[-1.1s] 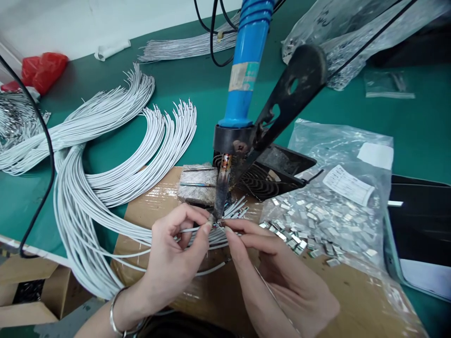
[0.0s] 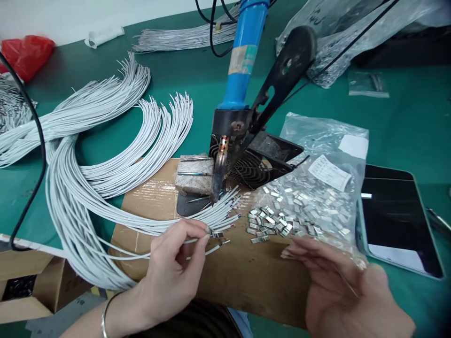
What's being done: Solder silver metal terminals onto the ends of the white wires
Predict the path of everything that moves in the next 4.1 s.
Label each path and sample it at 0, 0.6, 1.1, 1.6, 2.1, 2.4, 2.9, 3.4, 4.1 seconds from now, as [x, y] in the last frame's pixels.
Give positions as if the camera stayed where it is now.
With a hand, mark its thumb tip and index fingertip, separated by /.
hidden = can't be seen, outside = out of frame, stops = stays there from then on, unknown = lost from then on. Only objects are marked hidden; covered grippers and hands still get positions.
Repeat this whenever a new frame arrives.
thin solder wire: [348, 284] [339, 291] [320, 309] [294, 309] [243, 294] [242, 297] [255, 304] [249, 299] [248, 302]
white wire: [130, 257] [175, 315] stops
white wire: [123, 251] [123, 251] [146, 245] [120, 259] [121, 256] stops
silver metal terminal: [218, 235] [222, 301] stops
silver metal terminal: hidden hidden [263, 240] [243, 250] [200, 252] [201, 258] [214, 259] [204, 269] [215, 274]
left hand: [201, 237]/[207, 245] [179, 262]/[187, 243] [185, 268]/[192, 279] [204, 250]/[192, 254] [202, 253]/[189, 265] [205, 259]/[189, 266] [207, 267]/[191, 276] [205, 268]/[189, 278] [196, 267]/[184, 281]
right hand: [360, 259]/[302, 246] [356, 272]/[309, 264] [261, 240]/[266, 243] [245, 251]/[245, 247] [205, 257]/[196, 251] [201, 262]/[195, 255] [220, 263]/[208, 261] [208, 271]/[197, 269] [211, 272]/[202, 263]

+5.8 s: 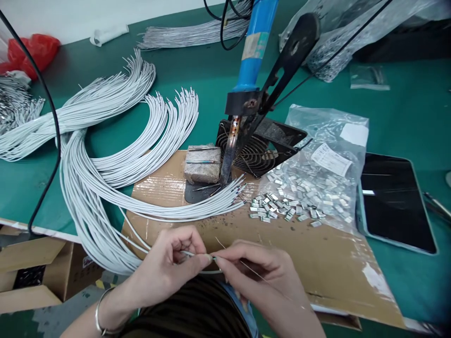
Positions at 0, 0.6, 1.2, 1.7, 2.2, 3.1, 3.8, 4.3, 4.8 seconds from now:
thin solder wire: [252, 270] [250, 270] [275, 269] [270, 266] [271, 265] [274, 265] [236, 240] [245, 240] [255, 240]
white wire: [140, 236] [144, 233] [143, 231] [143, 230] [143, 228] [149, 228] [143, 223] [145, 219] [148, 215]
silver metal terminal: [214, 257] [218, 246] [237, 244] [230, 242] [223, 241] [225, 240] [223, 217] [222, 206] [223, 203]
left hand: [218, 256]/[201, 263] [212, 237]/[206, 258] [217, 235]/[209, 245] [214, 232]/[209, 242] [217, 241]/[214, 249] [221, 236]/[216, 245] [219, 220]/[210, 223] [217, 211]/[210, 214] [218, 205]/[214, 209]
right hand: [213, 255]/[209, 263] [219, 243]/[211, 248] [238, 236]/[233, 231] [231, 237]/[227, 235] [226, 237]/[224, 235] [228, 234]/[223, 234] [239, 234]/[247, 260] unknown

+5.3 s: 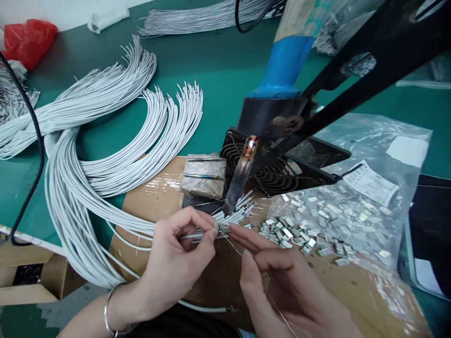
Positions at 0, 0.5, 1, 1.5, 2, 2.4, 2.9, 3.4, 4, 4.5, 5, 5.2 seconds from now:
thin solder wire: [266, 294] [276, 288] [278, 285] [280, 285] [282, 285] [281, 285] [279, 283] [281, 285] [277, 284] [277, 284] [280, 287] [281, 288]
silver metal terminal: [224, 229] [227, 219] [226, 215] [226, 213] [227, 213] [227, 214] stops
left hand: [218, 231]/[213, 240] [222, 224]/[215, 229] [221, 220]/[214, 225] [222, 217]/[216, 222] stops
right hand: [239, 250]/[242, 272] [246, 238]/[248, 260] [244, 238]/[248, 259] [248, 231]/[250, 258] [248, 234]/[253, 261] [249, 232]/[252, 259] [244, 234]/[249, 256] [244, 234]/[247, 254] [242, 235]/[245, 251] stops

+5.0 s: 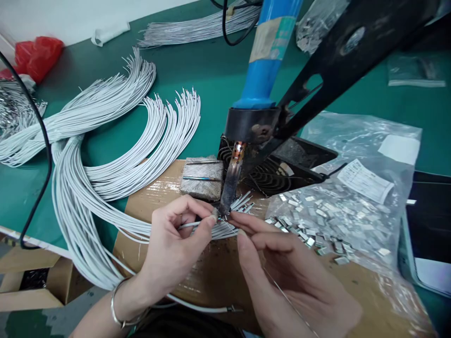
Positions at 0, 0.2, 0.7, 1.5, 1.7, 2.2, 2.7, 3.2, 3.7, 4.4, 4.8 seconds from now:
thin solder wire: [275, 283] [275, 284] [275, 282] [274, 282] [273, 281] [273, 281] [274, 286] [276, 293] [353, 291] outside outside
white wire: [134, 238] [135, 238] [133, 239] [132, 242] [130, 242] [131, 242] [133, 243] [133, 246] [128, 265] [194, 334] [194, 334]
white wire: hidden hidden hidden hidden hidden hidden hidden hidden hidden [128, 247] [131, 262]
silver metal terminal: [224, 217] [224, 217] [225, 217] [224, 218] [226, 219] [225, 219] [225, 220] [222, 220] [236, 281] [231, 315] [231, 315]
silver metal terminal: hidden hidden hidden hidden hidden hidden hidden hidden hidden [285, 247] [272, 261]
left hand: [216, 215]/[213, 224] [217, 216]/[213, 225] [217, 216]/[212, 226] [221, 220]/[212, 227] [221, 221]/[213, 228] [218, 218]/[213, 227] [216, 217]/[213, 227] [220, 222]/[213, 230] [221, 273]/[222, 285] [176, 264]/[185, 269] [235, 283]/[220, 290]
right hand: [238, 234]/[241, 249] [237, 234]/[240, 248] [237, 232]/[240, 245] [234, 232]/[238, 246] [234, 230]/[238, 243] [235, 231]/[237, 244] [235, 233]/[237, 242] [234, 235]/[235, 250] [380, 285]/[311, 247] [289, 255]/[282, 247] [274, 262]/[276, 262]

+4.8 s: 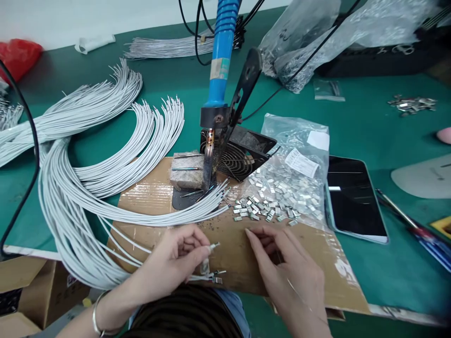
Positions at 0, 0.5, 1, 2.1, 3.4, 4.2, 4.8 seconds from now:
thin solder wire: [290, 284] [250, 265] [250, 268] [242, 273] [302, 260] [246, 265] [257, 255]
white wire: [130, 241] [127, 240] [128, 239] [129, 239] [127, 236] [132, 235] [135, 230]
silver metal terminal: [247, 231] [208, 238] [210, 243] [207, 238] [255, 241] [212, 240] [215, 235]
left hand: [218, 244]/[208, 255] [209, 230]/[199, 246] [213, 234]/[197, 249] [208, 230]/[199, 240] [211, 240]/[203, 250] [208, 231]/[202, 244] [214, 225]/[202, 236]
right hand: [248, 230]/[250, 232] [210, 237]/[205, 234] [210, 242]/[204, 239] [211, 244]/[204, 240] [251, 234]/[247, 235] [215, 240]/[206, 233] [217, 232]/[211, 228]

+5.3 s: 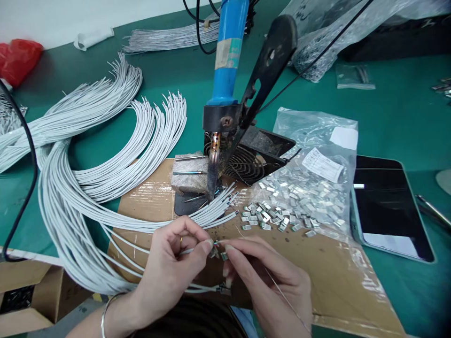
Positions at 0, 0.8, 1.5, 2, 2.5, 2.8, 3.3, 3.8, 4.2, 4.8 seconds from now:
thin solder wire: [275, 284] [273, 284] [261, 266] [254, 256] [249, 247] [251, 251] [268, 259] stops
white wire: [132, 244] [133, 243] [134, 244] [130, 238] [131, 233] [131, 233] [131, 230] stops
silver metal terminal: [223, 253] [219, 247] [222, 238] [213, 217] [214, 208] [214, 207] [213, 203] stops
left hand: [215, 237]/[205, 249] [215, 242]/[211, 256] [211, 233]/[207, 246] [209, 218]/[201, 225] [209, 212]/[202, 215] [208, 209]/[202, 213] [206, 203]/[201, 209] stops
right hand: [225, 245]/[218, 241] [223, 239]/[221, 246] [261, 239]/[236, 221] [236, 232]/[236, 244] [224, 231]/[229, 246] [226, 225]/[233, 241] [226, 217]/[231, 239] [227, 217]/[233, 239] stops

